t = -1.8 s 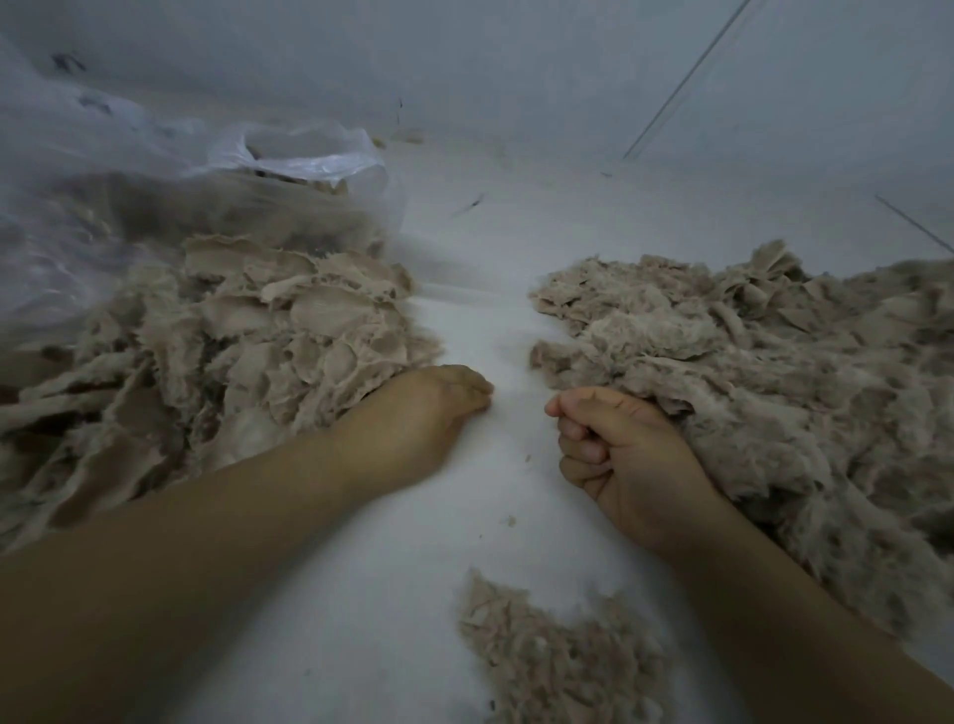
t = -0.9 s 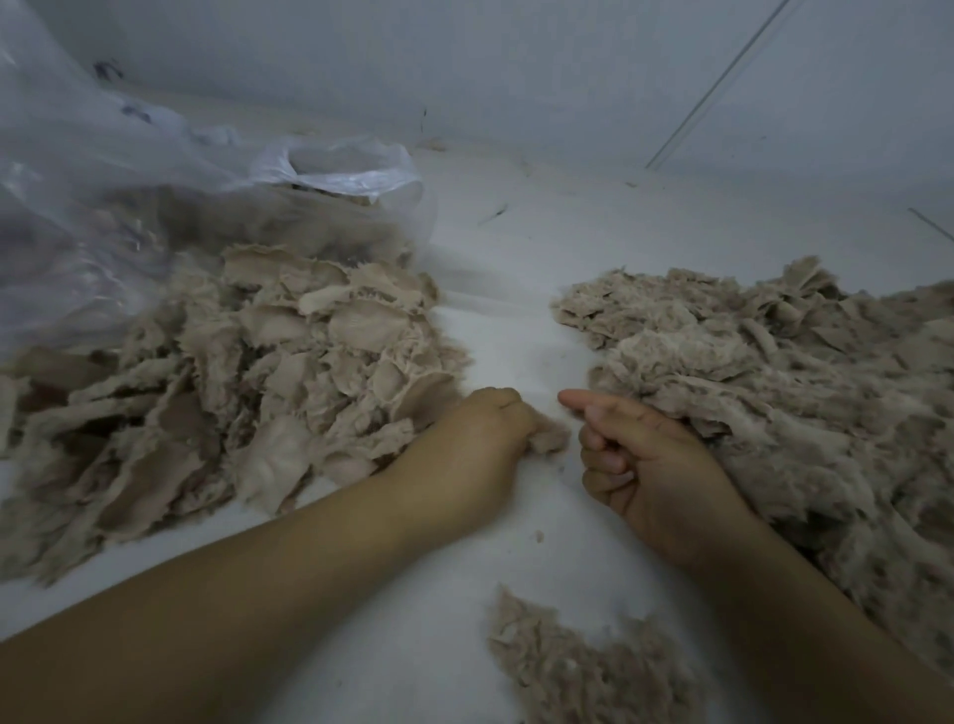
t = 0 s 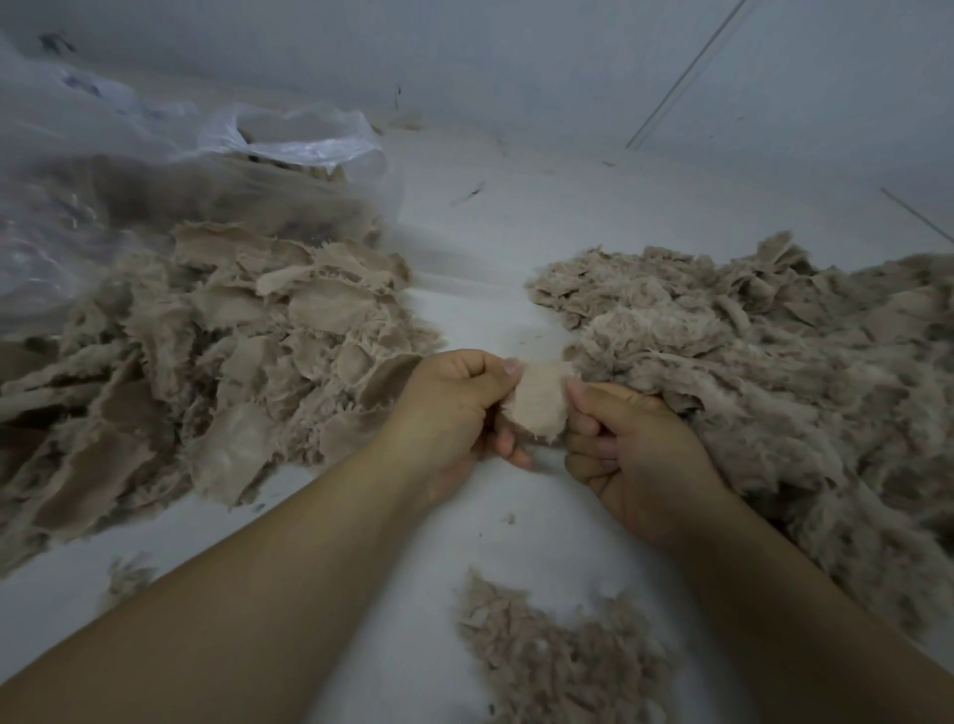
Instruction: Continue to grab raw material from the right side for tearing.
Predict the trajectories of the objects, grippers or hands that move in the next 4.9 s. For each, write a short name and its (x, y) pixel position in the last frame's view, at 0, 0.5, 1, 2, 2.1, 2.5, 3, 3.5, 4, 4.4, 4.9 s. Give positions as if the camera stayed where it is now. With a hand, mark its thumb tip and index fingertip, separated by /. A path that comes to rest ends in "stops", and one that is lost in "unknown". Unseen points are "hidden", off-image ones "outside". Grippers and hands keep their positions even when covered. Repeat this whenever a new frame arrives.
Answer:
squarish beige pulp sheet: (538, 400) (508, 587) (508, 587) (508, 587) (508, 587) (508, 587) (508, 587) (503, 480) (503, 423) (484, 413) (440, 394)
ragged beige pulp clump: hidden hidden hidden (566, 495) (566, 495) (566, 495) (566, 495) (582, 505) (540, 487) (545, 436) (520, 458)
left hand: (523, 363)/(528, 387) (557, 380)/(552, 366) (557, 378)/(578, 378) (530, 418)/(549, 373) (509, 411)/(515, 376) (523, 394)/(526, 346) (547, 470)/(516, 457) (508, 455)/(493, 450) (499, 410)/(513, 374) (466, 389)/(481, 376) (508, 395)/(504, 355)
right hand: (565, 378)/(580, 413) (593, 366)/(585, 394) (631, 352)/(598, 387) (591, 365)/(574, 371) (593, 365)/(580, 377) (569, 384)/(546, 388) (576, 382)/(582, 392) (571, 381)/(555, 371) (534, 426)/(510, 407) (563, 413)/(550, 421) (524, 440)/(532, 445)

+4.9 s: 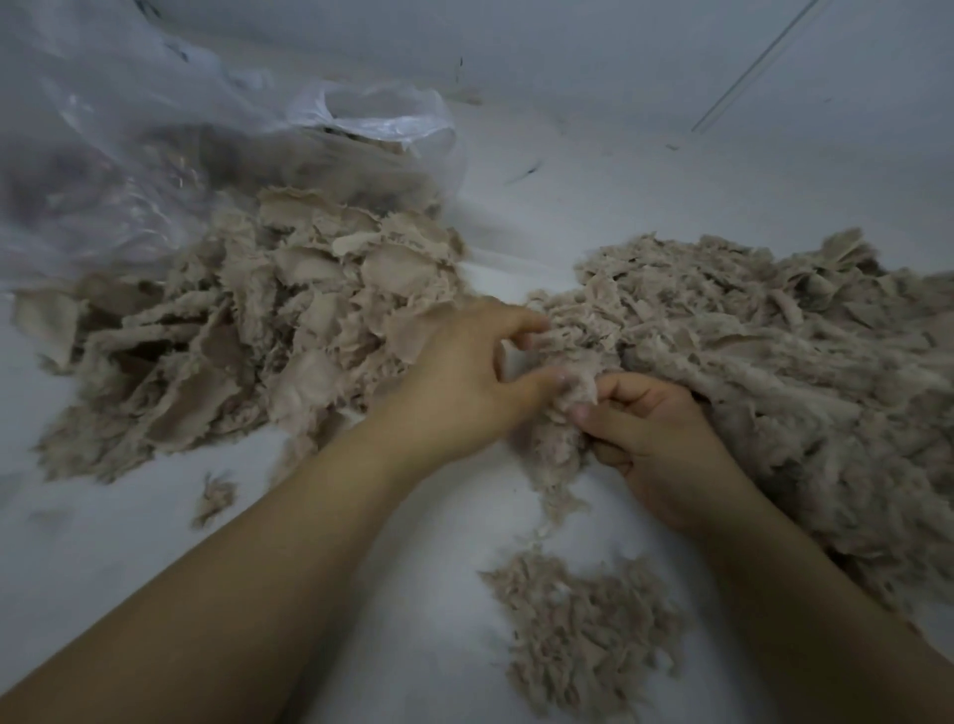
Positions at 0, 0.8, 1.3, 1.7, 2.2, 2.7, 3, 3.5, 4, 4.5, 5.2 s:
squarish beige pulp sheet: (493, 359) (433, 321) stops
ragged beige pulp clump: (560, 421) (540, 404) (509, 518) (546, 523) (546, 523) (546, 523) (546, 523) (546, 523) (546, 523) (563, 424) (563, 425)
small beige pulp flake: hidden hidden (581, 363) (578, 380) (566, 379) (559, 367) (568, 363) (454, 343) (434, 354) stops
left hand: (552, 366)/(551, 329) (554, 395)/(542, 397) (552, 498)/(547, 493) (571, 405)/(564, 349) (564, 355)/(577, 371) (529, 329)/(538, 369) (558, 398)/(551, 382) (409, 345)/(412, 337) (589, 461)/(561, 455) (568, 398)/(560, 403) (545, 361)/(552, 376)
right hand: (564, 408)/(571, 414) (585, 368)/(586, 400) (605, 358)/(610, 387) (590, 372)/(607, 412) (565, 376)/(552, 371) (587, 367)/(584, 396) (602, 362)/(583, 388) (589, 376)/(580, 387) (587, 374)/(575, 384) (586, 363)/(584, 406) (560, 404)/(570, 412)

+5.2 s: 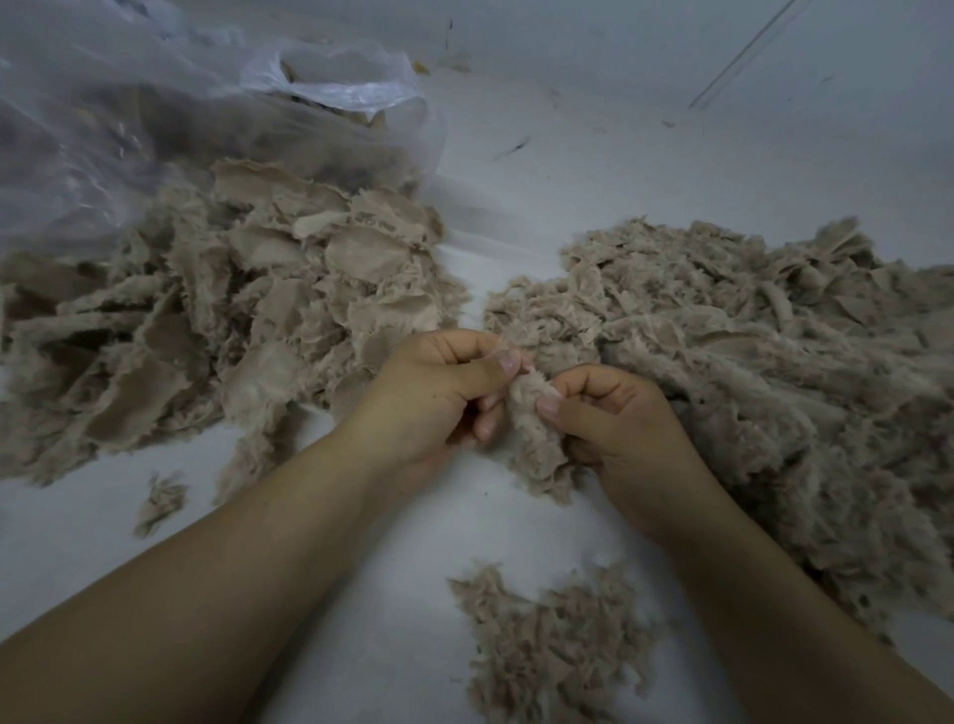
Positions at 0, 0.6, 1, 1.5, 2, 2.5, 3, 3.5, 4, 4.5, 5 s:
ragged beige pulp clump: (537, 430) (586, 396) (565, 402) (546, 378) (536, 393) (574, 377) (576, 379) (562, 391) (556, 410) (550, 388) (556, 386)
left hand: (519, 360)/(527, 376) (559, 536)/(543, 567) (564, 396)/(549, 386) (538, 332)/(551, 372) (527, 353)/(533, 376) (562, 425)/(537, 418) (565, 505)/(540, 526) (543, 365)/(541, 376) (539, 362)/(539, 386) (547, 428)/(532, 420) (557, 421)/(556, 424)
right hand: (535, 406)/(545, 415) (589, 367)/(616, 388) (572, 365)/(577, 405) (549, 387)/(548, 390) (550, 383)/(546, 394) (572, 359)/(552, 399) (566, 364)/(576, 401) (558, 376)/(531, 386) (569, 356)/(527, 395) (599, 346)/(599, 407) (560, 375)/(534, 385)

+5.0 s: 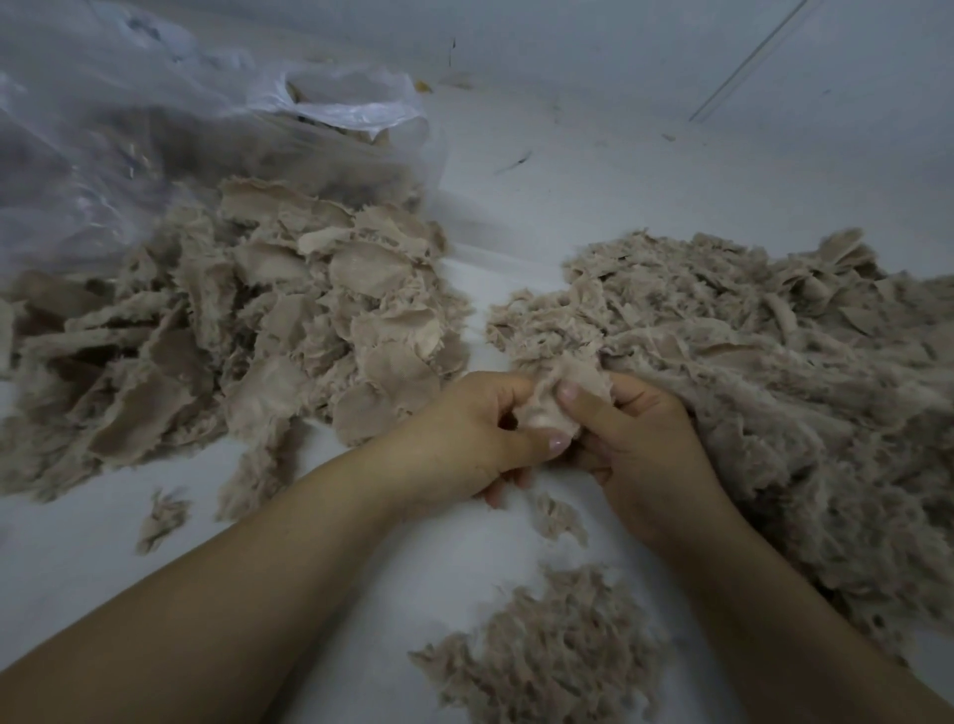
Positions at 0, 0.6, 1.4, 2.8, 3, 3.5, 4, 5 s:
ragged beige pulp clump: (559, 400) (565, 402) hidden (374, 354) stops
crumpled beige pulp piece: hidden hidden hidden (547, 368) (550, 362) (562, 368) (574, 360) (578, 395)
left hand: (560, 435)/(558, 439) (551, 472)/(519, 458) (383, 355)/(382, 350) (513, 381)/(512, 383) (513, 364)/(514, 369) (541, 372)/(558, 356) (582, 357)/(535, 379) (555, 354)/(573, 369)
right hand: (563, 389)/(536, 399) (562, 386)/(555, 409) (599, 369)/(574, 349) (590, 371)/(544, 370) (581, 380)/(548, 363) (587, 377)/(599, 385) (558, 402)/(566, 408) (596, 367)/(562, 367)

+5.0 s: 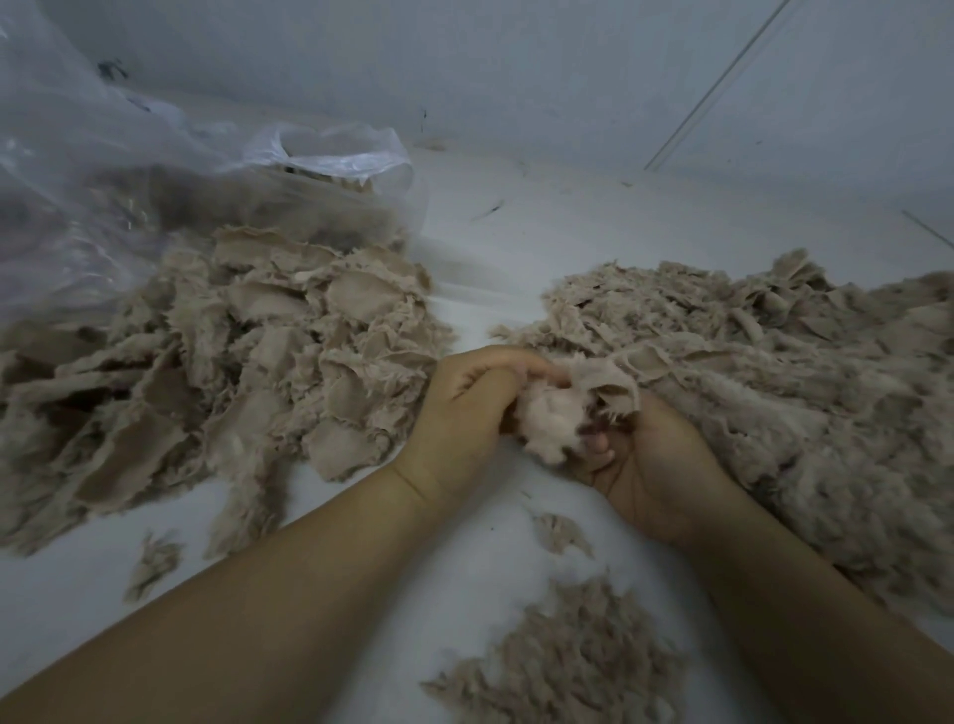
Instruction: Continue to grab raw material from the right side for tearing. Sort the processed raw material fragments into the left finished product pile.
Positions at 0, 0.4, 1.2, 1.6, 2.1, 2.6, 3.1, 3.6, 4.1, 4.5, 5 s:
crumpled beige pulp piece: (569, 406) (557, 396) (515, 387) (552, 408) (544, 420) (539, 428) (559, 402) (567, 384) (556, 371) (578, 390) (556, 416)
left hand: (544, 365)/(562, 379) (525, 367)/(533, 364) (479, 343)/(492, 356) (510, 363)/(514, 353) (542, 361)/(536, 403) (554, 357)/(528, 400) (485, 333)/(501, 363) (546, 387)/(528, 403) (506, 345)/(498, 392) (517, 368)/(479, 407) (583, 443)/(531, 411)
right hand: (584, 379)/(551, 383) (567, 396)/(561, 388) (588, 395)/(595, 391) (573, 407)/(565, 398) (563, 396)/(566, 417) (560, 409)/(588, 430) (577, 392)/(599, 421) (589, 380)/(600, 403) (591, 380)/(601, 397) (595, 379)/(613, 398) (568, 396)/(605, 428)

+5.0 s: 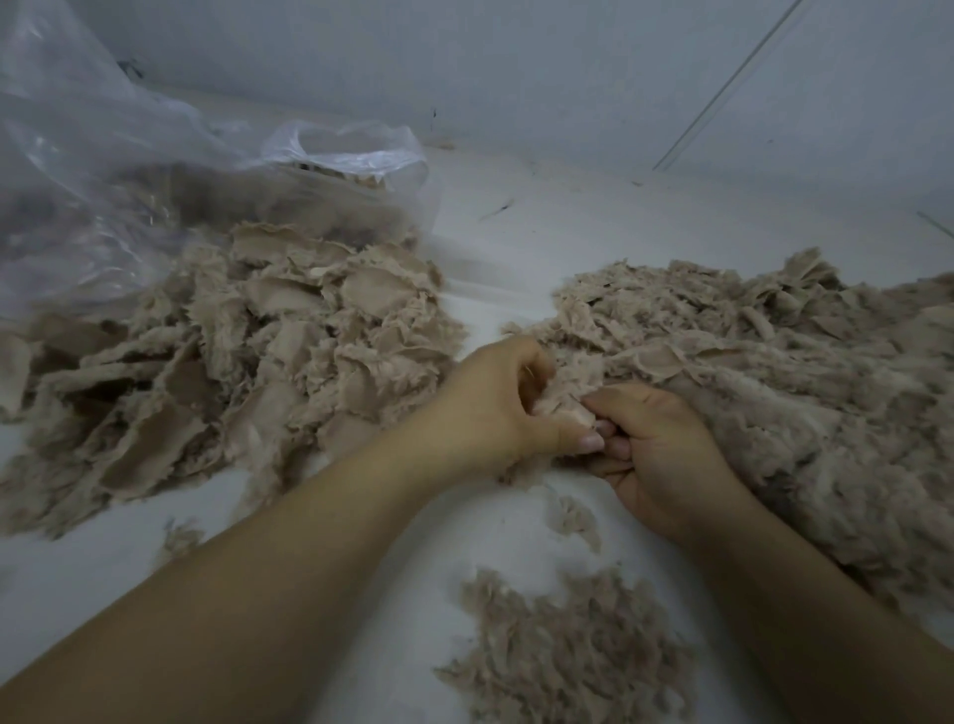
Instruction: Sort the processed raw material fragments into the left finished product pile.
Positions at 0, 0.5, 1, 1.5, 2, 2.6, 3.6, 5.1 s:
crumpled beige pulp piece: (569, 411) (550, 431) (544, 396) (419, 370) (384, 362) stops
frayed beige pulp piece: (519, 454) (519, 454) (519, 454) (519, 454) (535, 437) (554, 419) (585, 403) (579, 390)
left hand: (595, 439)/(543, 406) (573, 382)/(566, 395) (540, 354)/(537, 383) (379, 337)/(390, 345) (520, 413)/(484, 420) (550, 373)/(549, 387) (568, 388)/(570, 396) (514, 330)/(507, 374)
right hand: (580, 393)/(617, 424) (568, 396)/(581, 432) (576, 383)/(566, 412) (587, 383)/(558, 403) (587, 384)/(555, 398) (572, 392)/(546, 366) (613, 349)/(584, 394) (590, 375)/(586, 409)

